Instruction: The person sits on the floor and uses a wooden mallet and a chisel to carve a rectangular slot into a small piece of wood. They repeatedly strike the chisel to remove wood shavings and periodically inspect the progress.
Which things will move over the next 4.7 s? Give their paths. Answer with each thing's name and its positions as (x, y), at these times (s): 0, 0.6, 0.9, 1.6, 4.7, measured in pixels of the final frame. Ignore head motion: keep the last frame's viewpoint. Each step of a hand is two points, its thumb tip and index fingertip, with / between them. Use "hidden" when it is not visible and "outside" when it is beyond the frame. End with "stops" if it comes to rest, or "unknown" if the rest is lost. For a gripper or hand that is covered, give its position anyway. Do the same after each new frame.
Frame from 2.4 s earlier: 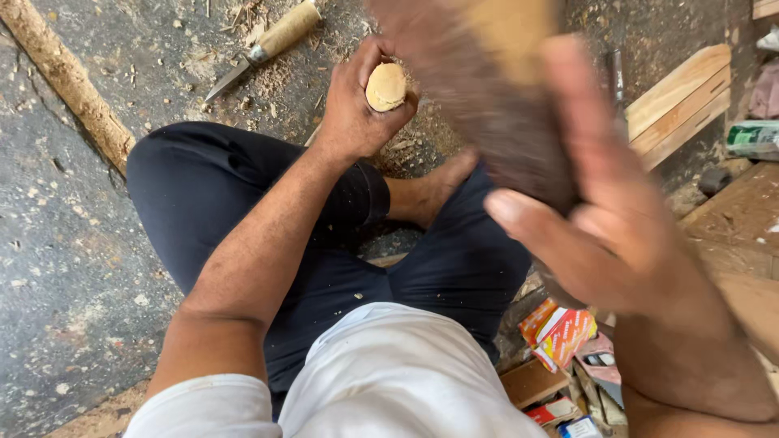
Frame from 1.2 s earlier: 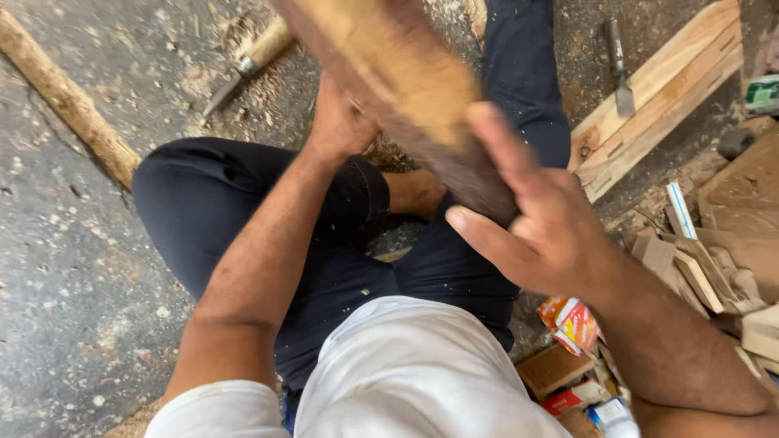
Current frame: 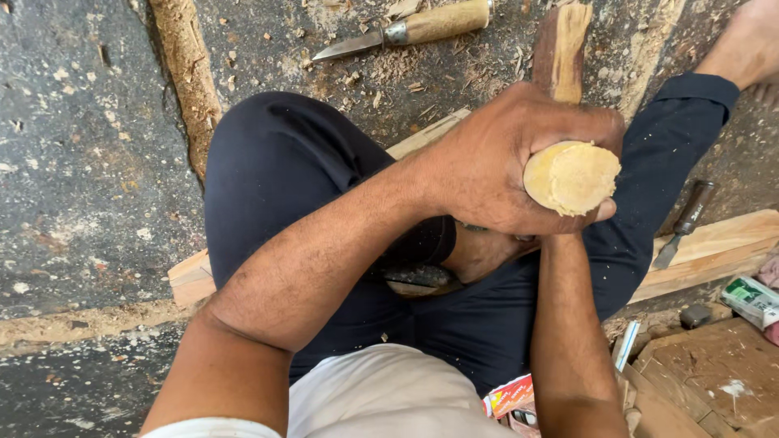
dark wooden club mallet: (560, 67) outside outside (618, 245) (561, 106)
wide chisel with blue neck: (570, 178) (578, 121) (597, 110) (553, 165) (521, 60)
left hand: (604, 217)/(589, 180) (624, 181)/(607, 156) (612, 177)/(617, 143) (594, 212)/(605, 174) unknown
right hand: (537, 154)/(566, 129) (734, 396)/outside outside (591, 346)/(637, 318) (558, 114)/(585, 89)

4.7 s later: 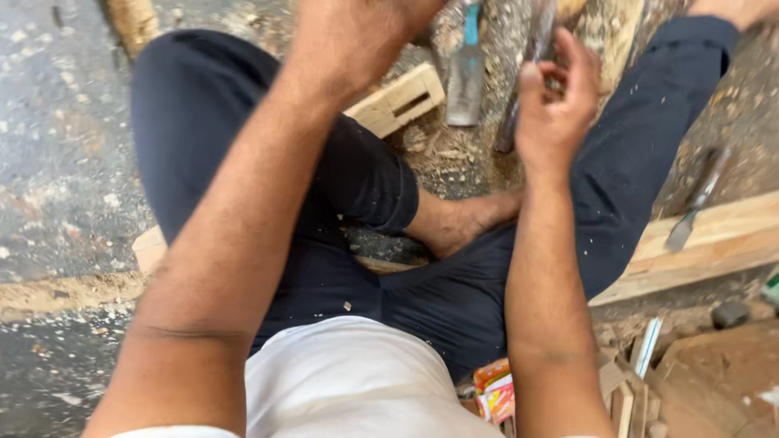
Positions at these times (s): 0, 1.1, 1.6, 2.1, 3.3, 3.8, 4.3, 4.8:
dark wooden club mallet: (533, 61) (549, 23) stops
narrow chisel with light wooden handle: hidden (519, 65) (533, 78) (542, 87) (506, 51) (456, 78) (391, 71) (391, 71)
wooden beam with rectangular slots: (389, 107) (389, 107) (389, 107) (389, 107) (381, 17) (181, 61) (282, 260) (335, 209)
right hand: (529, 68)/(556, 38) outside outside (639, 55)/(644, 43) (480, 112)/(528, 80) (438, 95)/(483, 49) (492, 262)/(499, 177) (553, 280)/(528, 198)

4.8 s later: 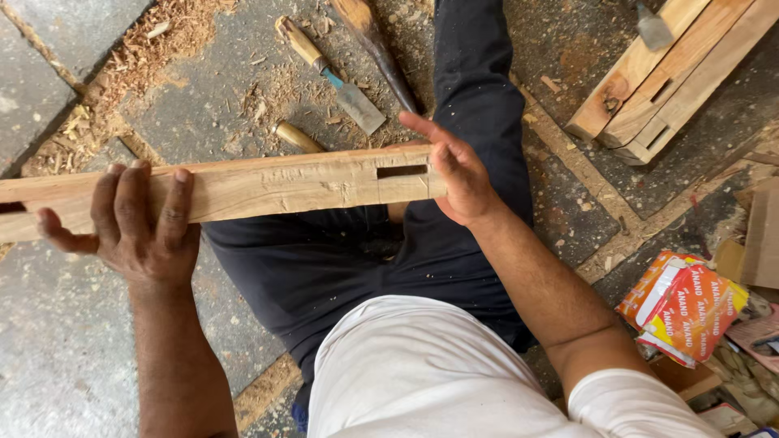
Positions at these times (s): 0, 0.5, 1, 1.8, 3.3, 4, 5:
wide chisel with blue neck: (330, 77) (330, 77) (330, 77) (330, 77) (340, 105) (486, 98) (547, 279)
narrow chisel with light wooden handle: (299, 139) (299, 139) (299, 139) (299, 139) (296, 122) (455, 87) hidden
chisel with dark handle: (646, 15) (646, 15) (646, 15) outside (326, 80) (515, 97) (568, 274)
wooden beam with rectangular slots: (219, 191) (398, 99) (713, 90) (723, 20) (723, 20) (723, 20) hidden
left hand: (180, 184)/(175, 165) (411, 147)/(443, 90) (349, 158)/(324, 122) (339, 156)/(332, 145) (300, 101)/(275, 95) (467, 172)/(446, 117) (327, 164)/(331, 157)
right hand: (441, 147)/(401, 120) (502, 260)/(530, 208) (627, 190)/(654, 191) outside (328, 111)/(335, 108) (472, 168)/(476, 149) (558, 305)/(560, 298)

